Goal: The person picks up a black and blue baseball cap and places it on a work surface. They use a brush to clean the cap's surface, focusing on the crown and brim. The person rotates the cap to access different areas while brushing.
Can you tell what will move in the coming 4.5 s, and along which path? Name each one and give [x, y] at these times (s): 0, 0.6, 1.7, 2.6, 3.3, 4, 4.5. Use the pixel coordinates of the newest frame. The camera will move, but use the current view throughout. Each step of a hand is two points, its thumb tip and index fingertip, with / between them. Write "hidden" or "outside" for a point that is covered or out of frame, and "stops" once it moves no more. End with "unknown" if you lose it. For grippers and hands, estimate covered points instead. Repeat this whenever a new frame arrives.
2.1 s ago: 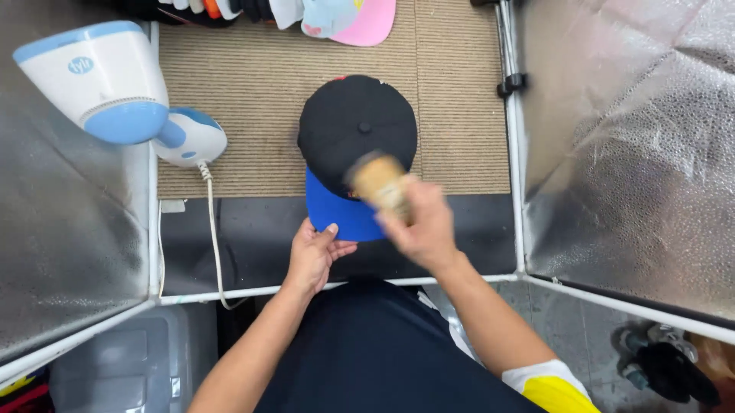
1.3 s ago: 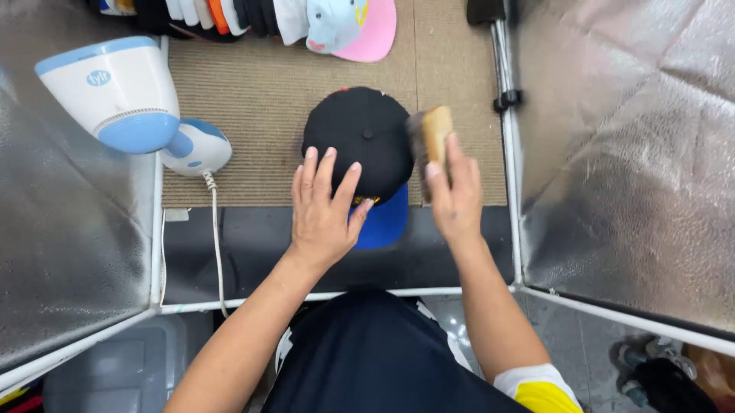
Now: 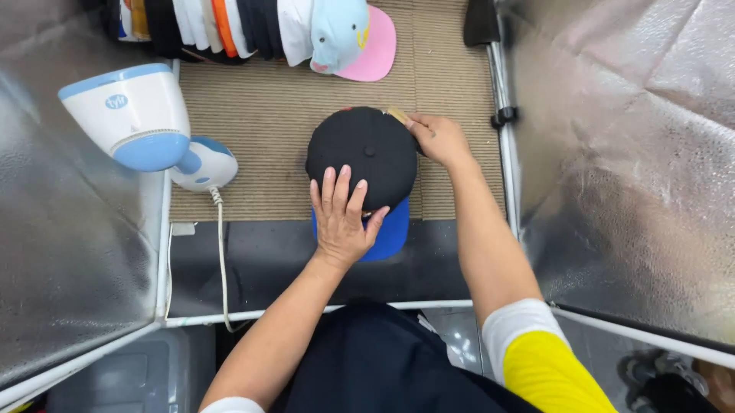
wooden bristle brush: [400, 117] [385, 92] [377, 94] [417, 139] [421, 174] [399, 127] [436, 154]
right hand: [408, 121]/[405, 116] [386, 95]/[386, 87] [378, 103]/[379, 89] [419, 145]/[420, 139] [420, 179]/[428, 167] [407, 147]/[414, 126] [441, 164]/[451, 146]

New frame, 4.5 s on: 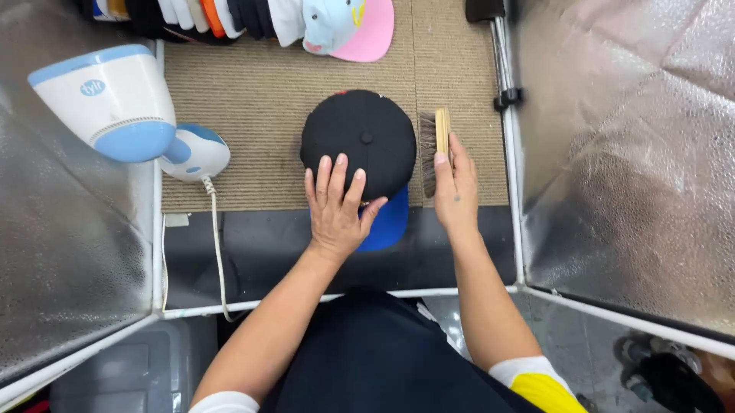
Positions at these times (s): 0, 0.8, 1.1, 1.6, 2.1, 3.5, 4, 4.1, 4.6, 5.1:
wooden bristle brush: [438, 142] [418, 131] [427, 109] [354, 93] [381, 86] [391, 112] [321, 106] [299, 117] [284, 158] [351, 125]
left hand: [386, 201]/[363, 171] [385, 202]/[362, 174] [379, 181]/[353, 148] [356, 124]/[349, 95] [373, 96]/[380, 79] [388, 135]/[388, 114] [320, 133]/[309, 108] [301, 137]/[290, 122] [290, 171]/[279, 167] [355, 161]/[351, 132]
right hand: [442, 153]/[453, 133] [408, 122]/[407, 124] [402, 133]/[445, 113] [356, 169]/[356, 150] [355, 178]/[357, 159] [352, 185]/[359, 164] [376, 138]/[369, 122] [371, 116]/[366, 97] [371, 106]/[370, 86] [381, 105]/[373, 90]

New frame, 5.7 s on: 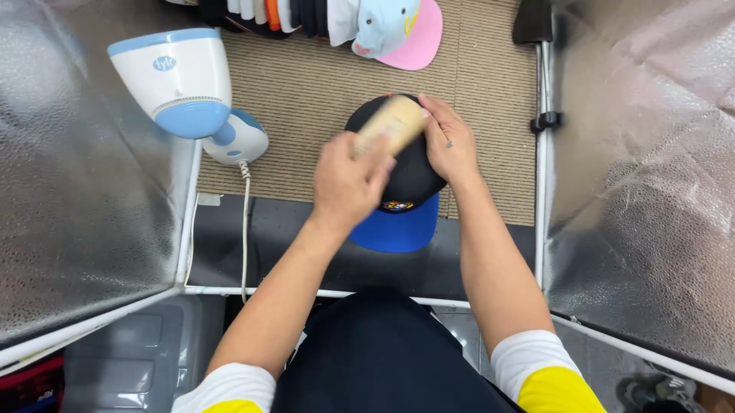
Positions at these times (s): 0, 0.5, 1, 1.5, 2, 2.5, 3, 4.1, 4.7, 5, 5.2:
wooden bristle brush: [389, 128] [396, 123] [343, 129] [376, 100] [432, 104] [437, 120] [410, 80] [376, 100] [330, 155] [322, 133] [410, 133]
left hand: [390, 159]/[385, 140] [398, 157]/[392, 134] [344, 150]/[330, 130] [383, 129]/[373, 104] [424, 120]/[424, 106] [418, 133]/[428, 112] [396, 100]/[396, 76] [371, 122]/[366, 100] [329, 167]/[323, 159] [335, 157]/[324, 141] [410, 168]/[408, 140]
right hand: [426, 112]/[419, 96] [428, 111]/[418, 98] [425, 112]/[420, 99] [401, 173]/[405, 163] [400, 175]/[404, 163] [401, 175]/[403, 165] [402, 174]/[404, 164] [403, 177]/[405, 165] [401, 173]/[403, 161] [400, 175]/[402, 163] [403, 174]/[407, 168]

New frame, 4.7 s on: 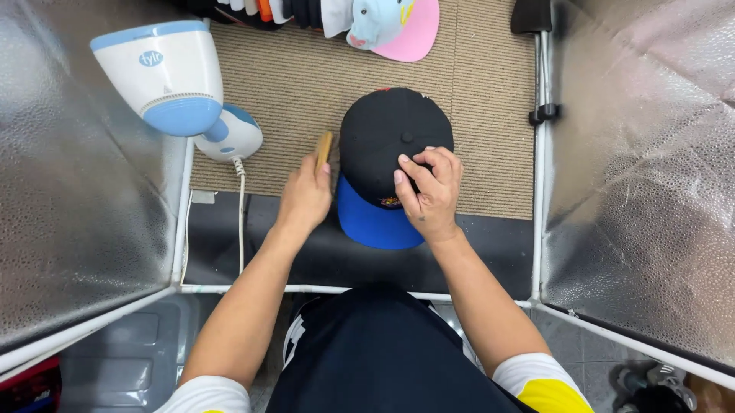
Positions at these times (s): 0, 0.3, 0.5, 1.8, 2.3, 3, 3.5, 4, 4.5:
wooden bristle brush: [325, 151] [316, 129] [407, 130] [358, 131] [330, 135] [344, 81] [404, 129] [453, 126] [456, 130]
left hand: [324, 164]/[318, 156] [331, 154]/[319, 138] [407, 166]/[405, 137] [359, 168]/[345, 141] [331, 145]/[322, 130] [335, 82]/[329, 80] [396, 187]/[375, 159] [407, 203]/[421, 181] [354, 211]/[332, 190]
right hand: [398, 171]/[400, 158] [397, 173]/[399, 160] [400, 172]/[404, 165] [399, 171]/[401, 161] [398, 170]/[400, 158] [400, 169]/[402, 158] [405, 154]/[401, 125] [428, 101]/[430, 108] [465, 135]/[472, 115]

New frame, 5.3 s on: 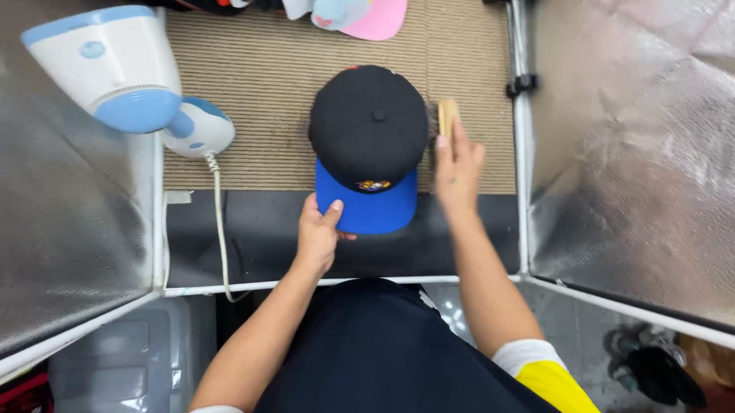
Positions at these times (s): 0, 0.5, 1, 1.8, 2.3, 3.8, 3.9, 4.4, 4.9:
wooden bristle brush: [443, 124] [407, 65] [325, 146] [393, 200] [331, 193] [436, 158] [427, 170] [425, 124] [445, 144]
left hand: [337, 199]/[331, 191] [338, 201]/[334, 191] [339, 213]/[330, 196] [337, 215]/[335, 205] stops
right hand: [443, 139]/[457, 121] [401, 88]/[412, 61] [329, 173]/[329, 159] [412, 213]/[393, 207] [347, 210]/[332, 202] [425, 181]/[443, 177] [422, 191]/[440, 186] [432, 147]/[441, 119] [444, 154]/[454, 137]

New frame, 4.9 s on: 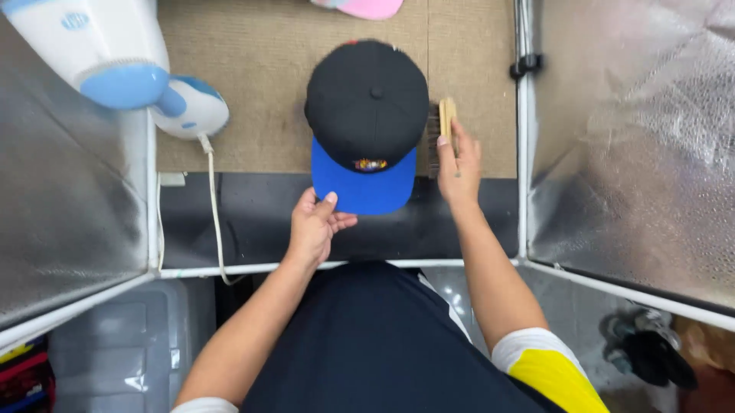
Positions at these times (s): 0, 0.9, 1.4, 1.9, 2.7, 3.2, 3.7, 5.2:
wooden bristle brush: [443, 128] [456, 169] [346, 207] [404, 190] [318, 163] [390, 187] [402, 163] [404, 48]
left hand: [330, 196]/[331, 191] [338, 206]/[337, 200] [342, 208]/[341, 203] [338, 208]/[339, 206] [341, 205]/[344, 202] [342, 207]/[341, 205] [340, 210]/[339, 209] [390, 160]/[369, 116]
right hand: [442, 138]/[453, 121] [456, 191]/[462, 173] [356, 231]/[351, 209] [414, 215]/[412, 198] [316, 195]/[319, 173] [410, 197]/[402, 188] [415, 186]/[425, 160] [402, 89]/[402, 59]

